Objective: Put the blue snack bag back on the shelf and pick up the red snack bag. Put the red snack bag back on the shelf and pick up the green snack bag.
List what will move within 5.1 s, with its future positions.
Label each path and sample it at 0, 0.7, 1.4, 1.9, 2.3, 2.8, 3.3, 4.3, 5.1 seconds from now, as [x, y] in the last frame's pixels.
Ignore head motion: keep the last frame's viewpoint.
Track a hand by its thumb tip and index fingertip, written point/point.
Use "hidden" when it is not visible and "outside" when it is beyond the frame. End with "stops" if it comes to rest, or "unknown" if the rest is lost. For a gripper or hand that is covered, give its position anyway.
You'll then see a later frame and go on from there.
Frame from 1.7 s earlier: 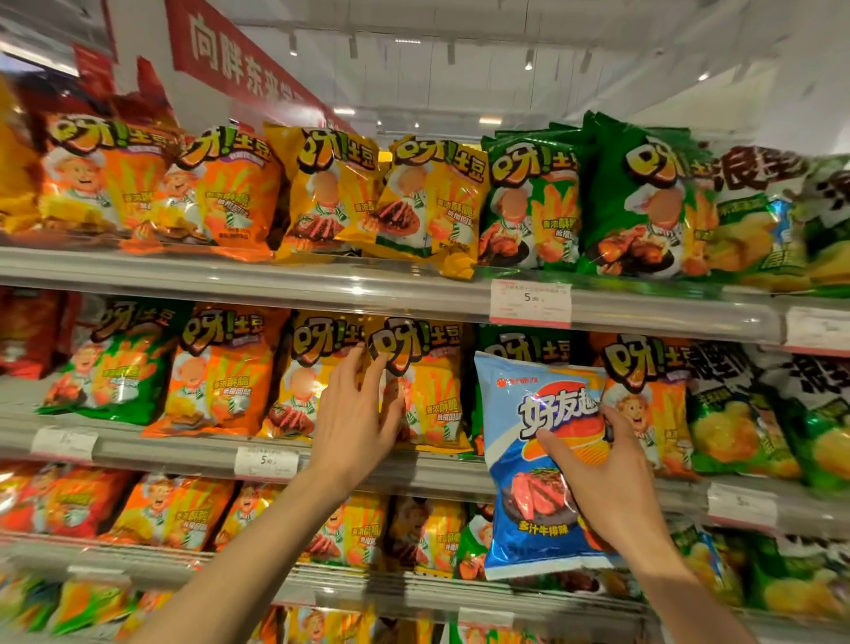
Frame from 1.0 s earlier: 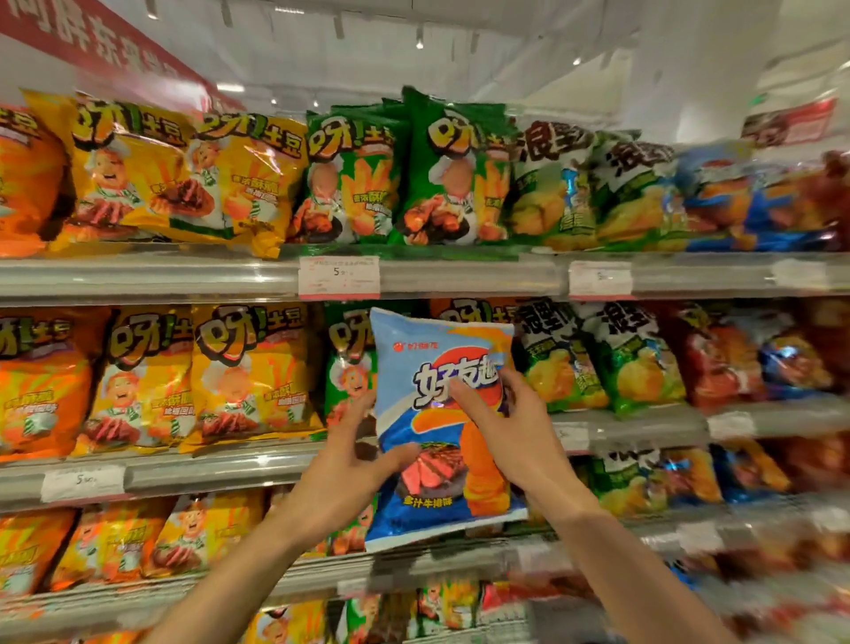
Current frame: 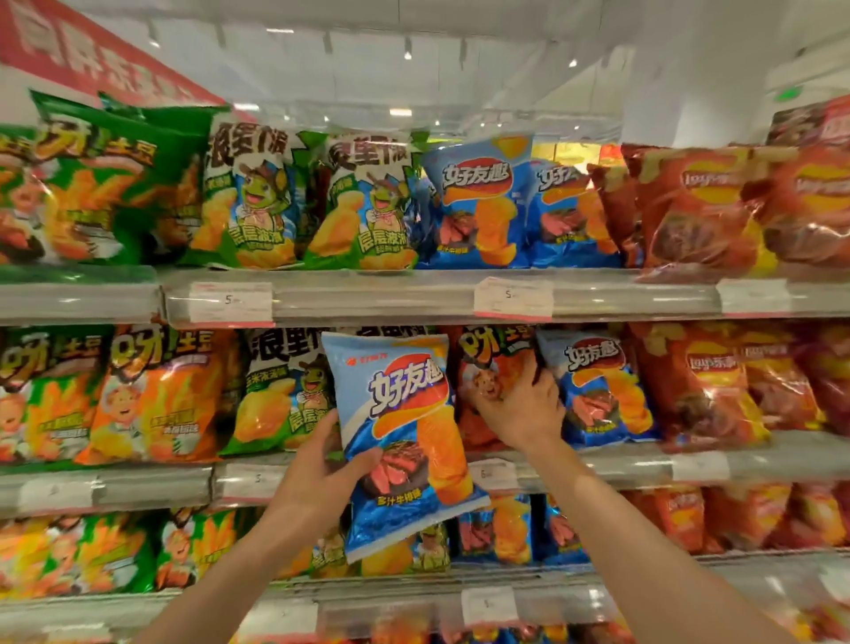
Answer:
blue snack bag: [401, 438] [367, 427] [498, 388] [507, 385] stops
red tomato snack bag: [491, 382] [495, 384] [621, 407] [615, 420] [487, 451] [244, 526] outside outside outside
left hand: [379, 448]/[361, 403] [343, 439]/[330, 403] [475, 387]/[465, 355] [505, 392]/[484, 367] [468, 411]/[442, 394] [179, 470]/[169, 440] outside outside outside
right hand: [465, 384]/[535, 354] [470, 369]/[531, 331] [599, 417]/[671, 372] [587, 435]/[657, 383] [466, 493]/[529, 398] [252, 466]/[315, 420] outside outside outside

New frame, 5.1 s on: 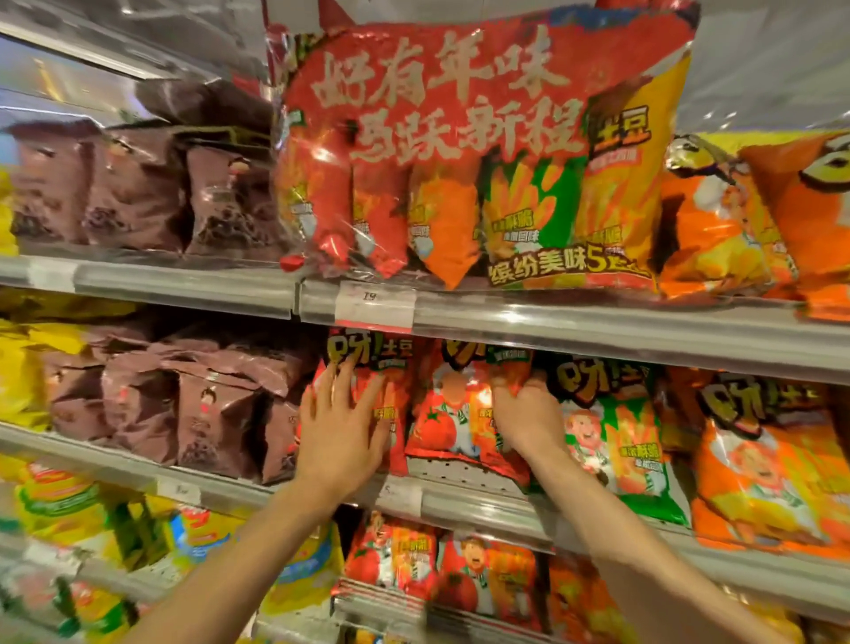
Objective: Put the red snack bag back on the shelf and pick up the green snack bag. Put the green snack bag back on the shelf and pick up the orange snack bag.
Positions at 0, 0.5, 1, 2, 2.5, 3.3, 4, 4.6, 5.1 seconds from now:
green snack bag: [614, 436] [614, 436] [614, 436] [607, 430] [693, 468] outside outside outside outside
left hand: [383, 426]/[374, 389] [383, 423]/[381, 380] [410, 415]/[401, 379] [586, 424]/[563, 382] [677, 485]/[641, 416] outside outside outside outside
right hand: [500, 376]/[514, 397] [452, 404]/[489, 376] [487, 409]/[520, 375] [621, 409]/[674, 394] [716, 478]/[756, 439] outside outside outside outside

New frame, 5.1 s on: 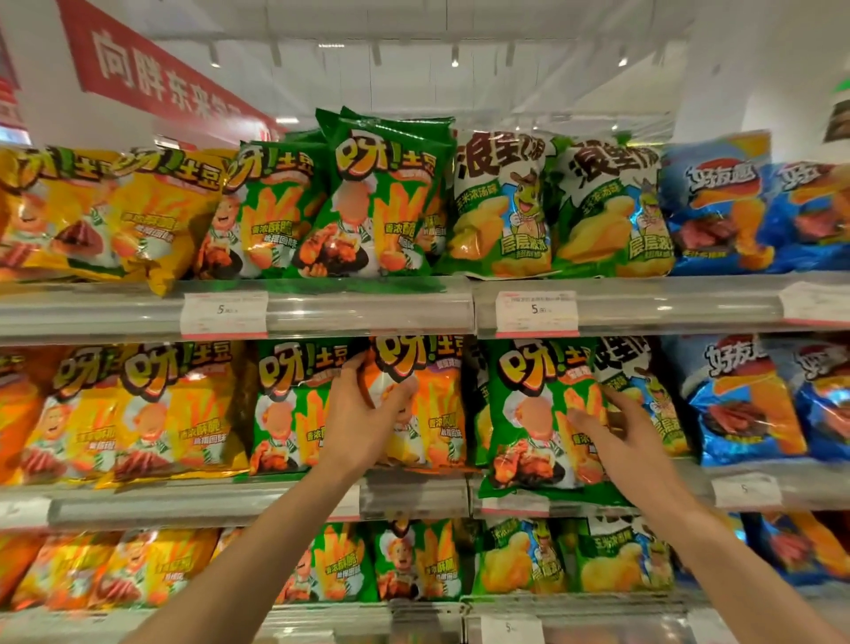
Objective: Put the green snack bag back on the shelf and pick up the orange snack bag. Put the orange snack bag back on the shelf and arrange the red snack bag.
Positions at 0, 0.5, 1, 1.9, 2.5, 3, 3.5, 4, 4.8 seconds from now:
green snack bag: [547, 418] [450, 410] [398, 403] [401, 412] hidden hidden hidden hidden hidden
orange snack bag: [418, 401] [310, 423] [268, 431] [244, 482] outside outside outside outside outside
left hand: [417, 375]/[368, 352] [292, 402]/[252, 370] [245, 417]/[206, 385] [213, 484]/[165, 449] outside outside outside outside outside
right hand: [574, 410]/[590, 386] [472, 400]/[502, 370] [411, 404]/[439, 362] [265, 493]/[306, 416] outside outside outside outside outside

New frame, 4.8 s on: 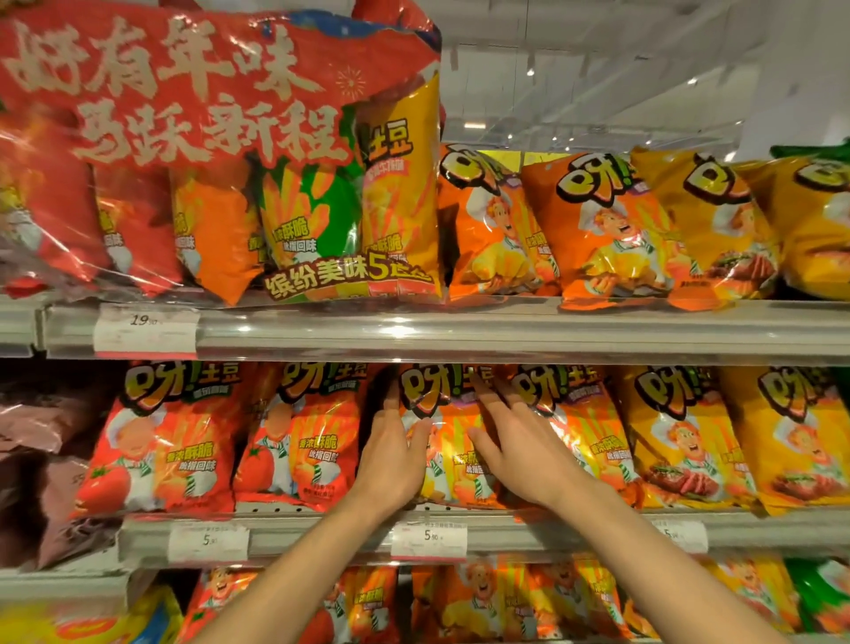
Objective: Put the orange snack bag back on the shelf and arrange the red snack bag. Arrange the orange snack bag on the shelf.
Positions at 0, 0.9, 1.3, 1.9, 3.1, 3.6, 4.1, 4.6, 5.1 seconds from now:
red tomato snack bag: [303, 436] [254, 439] [267, 436] [245, 429] [245, 429] [257, 434] [310, 435] stops
red tomato snack bag: [166, 438] [162, 434] [196, 436] [193, 438] [210, 435] [203, 434] [182, 432] stops
left hand: [426, 414]/[396, 379] [190, 448]/[189, 393] [124, 447]/[129, 387] [136, 477]/[157, 358] [148, 470]/[162, 374] [138, 452]/[152, 388] [293, 435]/[290, 384] [310, 431]/[302, 367] [296, 475]/[307, 362]
right hand: [469, 421]/[478, 375] [285, 442]/[302, 403] [229, 465]/[272, 433] [136, 475]/[183, 432] [169, 461]/[234, 380] [182, 436]/[221, 376] [338, 441]/[379, 385] [323, 471]/[362, 367] [329, 478]/[358, 372]

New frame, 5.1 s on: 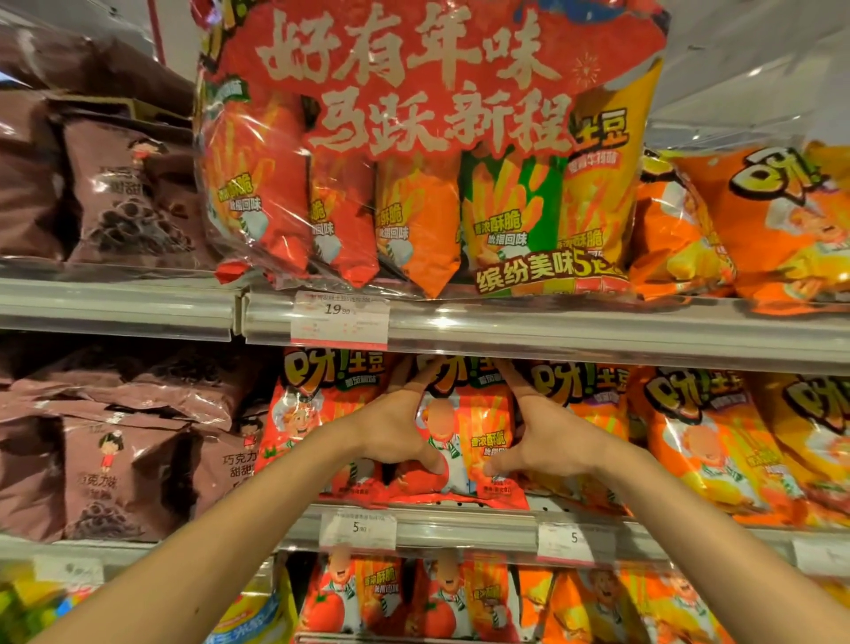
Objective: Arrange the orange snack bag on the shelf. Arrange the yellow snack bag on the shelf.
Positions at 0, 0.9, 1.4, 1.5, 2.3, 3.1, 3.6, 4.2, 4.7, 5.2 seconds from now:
orange snack bag: [584, 418] [584, 418] [557, 426] [565, 430] [580, 437] [577, 439] [583, 439] [576, 437] [600, 437] [602, 431]
orange snack bag: [715, 442] [715, 442] [715, 442] [715, 442] [715, 442] [715, 442] [715, 442] [715, 442] [691, 442] [685, 446]
left hand: [445, 469]/[440, 356] [366, 425]/[356, 387] [459, 439]/[458, 401] [511, 441]/[509, 400] [588, 414]/[558, 390] [602, 432]/[575, 434] [588, 447]/[561, 386] [515, 424]/[503, 378] [655, 450]/[641, 398] [757, 463]/[667, 382]
right hand: [481, 475]/[491, 368] [407, 426]/[438, 405] [549, 412]/[578, 390] [592, 415]/[622, 394] [615, 474]/[630, 390] [621, 485]/[628, 381] [617, 484]/[619, 378] [548, 435]/[560, 408] [696, 422]/[715, 402] [760, 469]/[735, 406]

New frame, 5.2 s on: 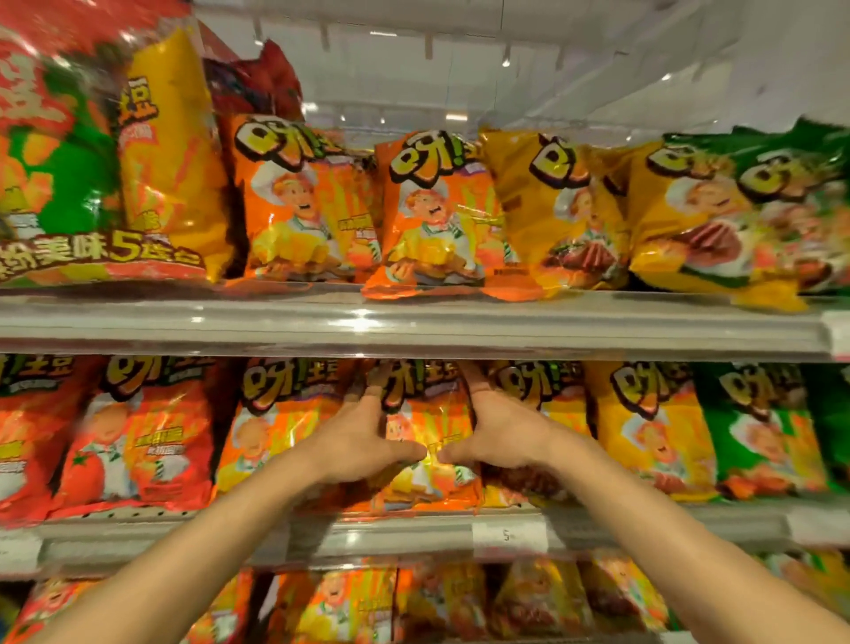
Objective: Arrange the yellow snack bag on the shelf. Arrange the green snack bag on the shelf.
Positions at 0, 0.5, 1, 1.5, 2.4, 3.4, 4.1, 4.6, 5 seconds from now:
yellow snack bag: [538, 422] [538, 422] [538, 422] [538, 422] [531, 433] [530, 436] [530, 434] [527, 430] [523, 430]
left hand: [429, 450]/[387, 372] [434, 456]/[392, 394] [427, 439]/[393, 388] [335, 415]/[332, 374] [455, 430]/[448, 392] [546, 434]/[512, 405] [547, 435]/[513, 400] [470, 422]/[457, 378] [472, 421]/[451, 386]
right hand: [439, 455]/[448, 393] [434, 465]/[464, 406] [428, 457]/[462, 394] [383, 418]/[415, 374] [526, 410]/[540, 385] [561, 440]/[586, 390] [559, 454]/[571, 373] [496, 427]/[512, 393] [513, 418]/[523, 378]

